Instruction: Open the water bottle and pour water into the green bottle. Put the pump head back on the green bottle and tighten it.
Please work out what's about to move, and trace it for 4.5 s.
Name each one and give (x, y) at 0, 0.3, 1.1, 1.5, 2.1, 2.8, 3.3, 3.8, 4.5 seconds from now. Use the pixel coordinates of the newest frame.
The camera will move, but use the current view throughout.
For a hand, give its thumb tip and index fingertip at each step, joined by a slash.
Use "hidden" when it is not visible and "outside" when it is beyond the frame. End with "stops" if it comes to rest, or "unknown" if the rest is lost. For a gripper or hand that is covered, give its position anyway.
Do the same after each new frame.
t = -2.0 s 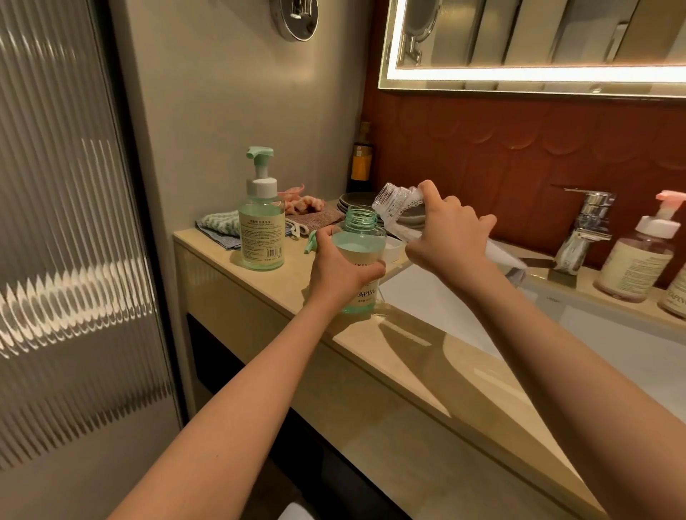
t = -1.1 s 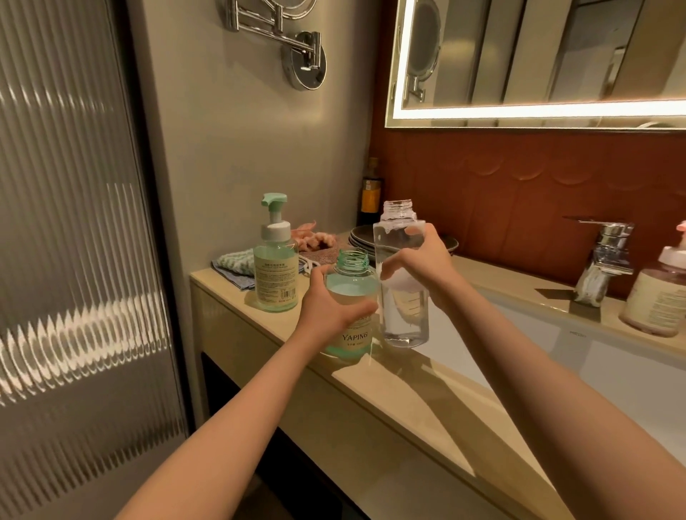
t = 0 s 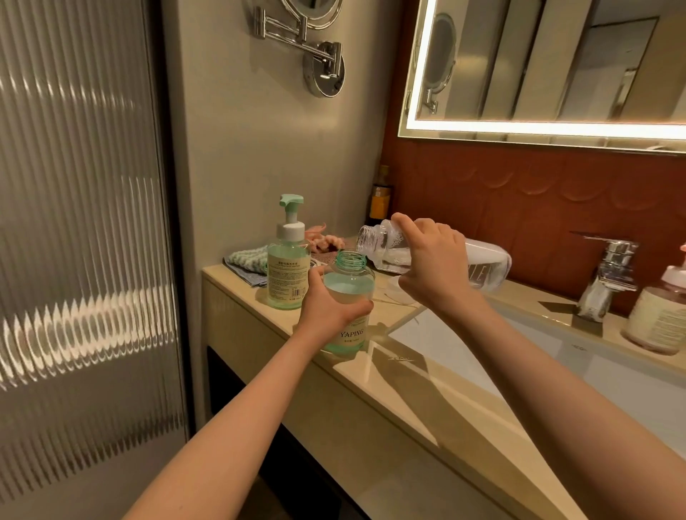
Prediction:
clear plastic water bottle: (434, 255) (434, 251) (413, 262) (382, 260) (354, 245) (351, 256) stops
green soap bottle: (348, 306) (348, 305) (348, 306) (347, 307) (347, 306) (351, 305) (380, 314) (384, 316) (388, 318)
green and white pump head: hidden hidden hidden hidden hidden hidden (442, 177) (462, 134) (396, 249)
left hand: (370, 303)/(335, 267) (370, 303)/(333, 266) (371, 302)/(331, 265) (371, 302)/(331, 264) (370, 304)/(332, 266) (375, 307)/(339, 268) (404, 314)/(365, 272) (409, 318)/(367, 274) (410, 315)/(370, 273)
right hand: (411, 262)/(395, 210) (406, 258)/(391, 206) (396, 268)/(407, 218) (368, 261)/(386, 226) (355, 258)/(348, 231) (358, 284)/(365, 269) (433, 178)/(449, 175) (443, 137)/(468, 130) (379, 268)/(394, 246)

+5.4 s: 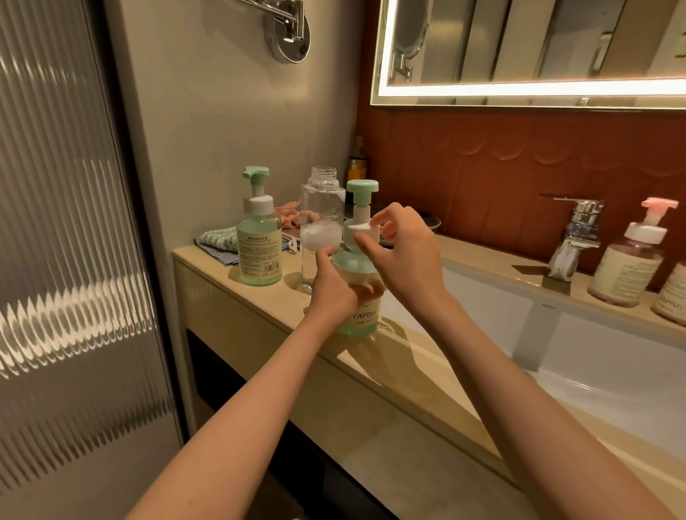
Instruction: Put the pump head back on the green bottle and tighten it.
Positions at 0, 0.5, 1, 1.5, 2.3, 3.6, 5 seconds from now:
left hand: (378, 280)/(339, 245) (349, 252)/(346, 242) (379, 281)/(341, 247) (384, 283)/(343, 247) (374, 279)/(345, 248) (382, 282)/(340, 246) (378, 252)/(347, 211)
right hand: (355, 228)/(371, 223) (361, 228)/(364, 228) (362, 214)/(373, 202) (369, 231)/(353, 211) (340, 216)/(373, 236) (347, 241)/(376, 217) (360, 214)/(375, 226)

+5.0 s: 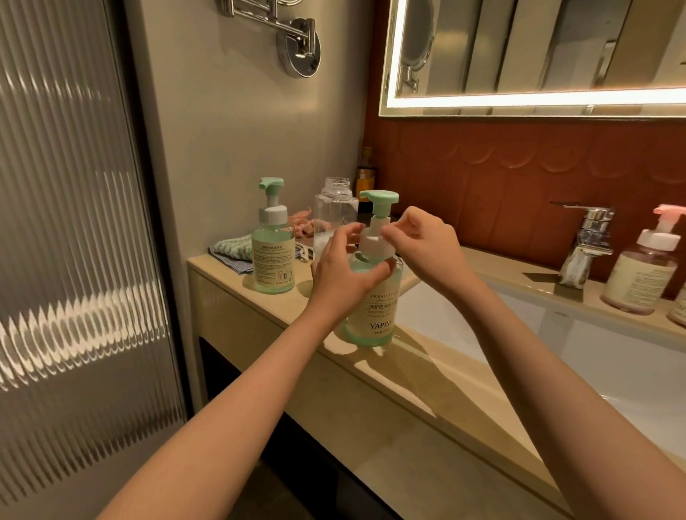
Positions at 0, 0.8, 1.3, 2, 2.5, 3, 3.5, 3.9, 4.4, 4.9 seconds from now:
left hand: (393, 260)/(361, 220) (395, 266)/(357, 230) (397, 267)/(360, 230) (398, 267)/(361, 230) (398, 267)/(364, 231) (398, 269)/(366, 234) (401, 268)/(366, 231) (400, 271)/(368, 236) (404, 270)/(368, 237) (394, 273)/(368, 232)
right hand: (375, 223)/(389, 234) (351, 243)/(373, 236) (362, 251)/(380, 238) (388, 236)/(383, 232) (374, 240)/(371, 228) (351, 233)/(384, 239) (360, 241)/(363, 236) (361, 239)/(372, 236) (359, 232)/(392, 214) (362, 226)/(400, 215)

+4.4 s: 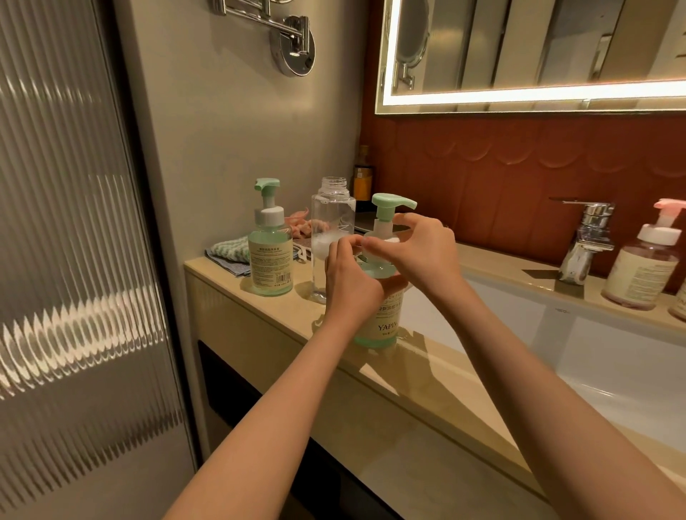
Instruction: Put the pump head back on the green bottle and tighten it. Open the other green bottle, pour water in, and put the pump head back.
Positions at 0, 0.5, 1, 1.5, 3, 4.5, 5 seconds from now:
green soap bottle: (377, 301) (377, 302) (378, 300) (441, 274) (476, 232) (474, 238) (474, 238)
green and white pump head: (384, 226) (386, 225) (384, 227) (456, 205) (487, 192) stops
green soap bottle: (270, 261) (270, 261) (270, 261) (270, 261) (270, 261) (274, 263) (286, 259)
green and white pump head: (268, 203) (268, 203) (268, 203) (268, 203) (268, 203) (272, 200) (267, 186)
left hand: (403, 271)/(366, 237) (394, 273)/(366, 232) (397, 270)/(363, 226) (437, 239)/(422, 206) (454, 233)/(452, 219) (268, 245)/(242, 228) (291, 236)/(268, 225)
right hand: (357, 233)/(390, 213) (359, 227)/(398, 214) (375, 246)/(377, 223) (431, 212)/(453, 209) (467, 206)/(499, 197) (240, 216)/(279, 213) (246, 206)/(276, 202)

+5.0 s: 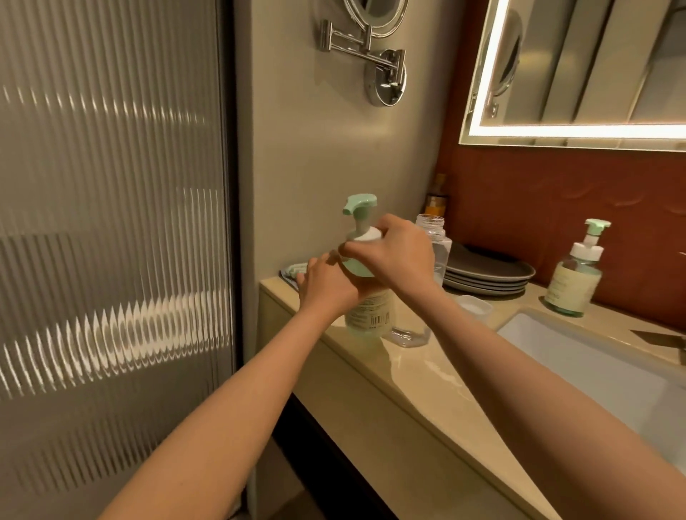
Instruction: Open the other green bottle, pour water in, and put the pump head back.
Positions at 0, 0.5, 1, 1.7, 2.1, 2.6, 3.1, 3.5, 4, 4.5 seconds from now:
clear plastic water bottle: (432, 263) (432, 263) (432, 263) (432, 263) (432, 263) (432, 263) (432, 263) (432, 263) (424, 265) (483, 249)
green soap bottle: (368, 295) (446, 344) (451, 349) (449, 350) (450, 351) (441, 341) (432, 344) stops
green and white pump head: (362, 222) (465, 266) (478, 276) (472, 272) (475, 276) (588, 165) (458, 294) hidden hidden hidden
left hand: (378, 273)/(352, 258) (502, 340)/(453, 295) (480, 332)/(451, 307) (485, 331)/(439, 300) (480, 332)/(442, 303) (479, 330)/(427, 295) (477, 334)/(423, 297) (479, 338)/(425, 297) (477, 339)/(427, 297) (478, 332)/(425, 294)
right hand: (341, 241)/(369, 239) (469, 299)/(468, 263) (448, 286)/(488, 285) (457, 297)/(489, 272) (448, 306)/(475, 271) (561, 170)/(591, 165) (452, 313)/(469, 306) (459, 312)/(457, 300) (398, 270)/(421, 261) (453, 233)/(475, 212)

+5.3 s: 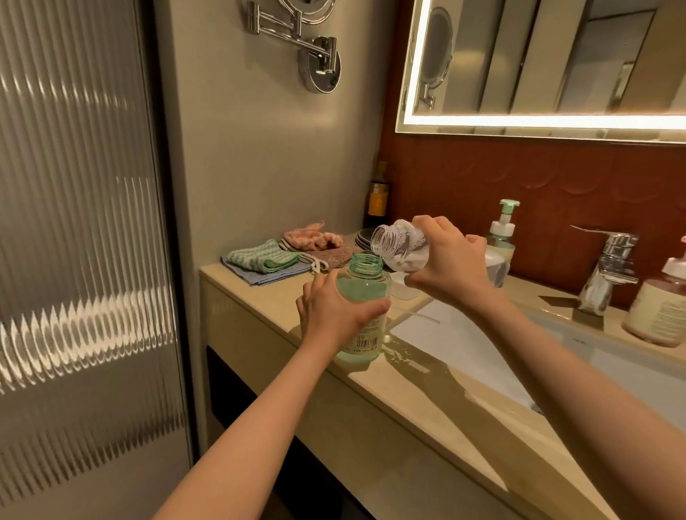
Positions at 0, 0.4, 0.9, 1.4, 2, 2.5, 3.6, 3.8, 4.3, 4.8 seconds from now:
clear plastic water bottle: (437, 255) (441, 251) (445, 247) (447, 245) stops
right hand: (402, 272)/(408, 220) (409, 268)/(409, 217) (414, 262)/(408, 216) stops

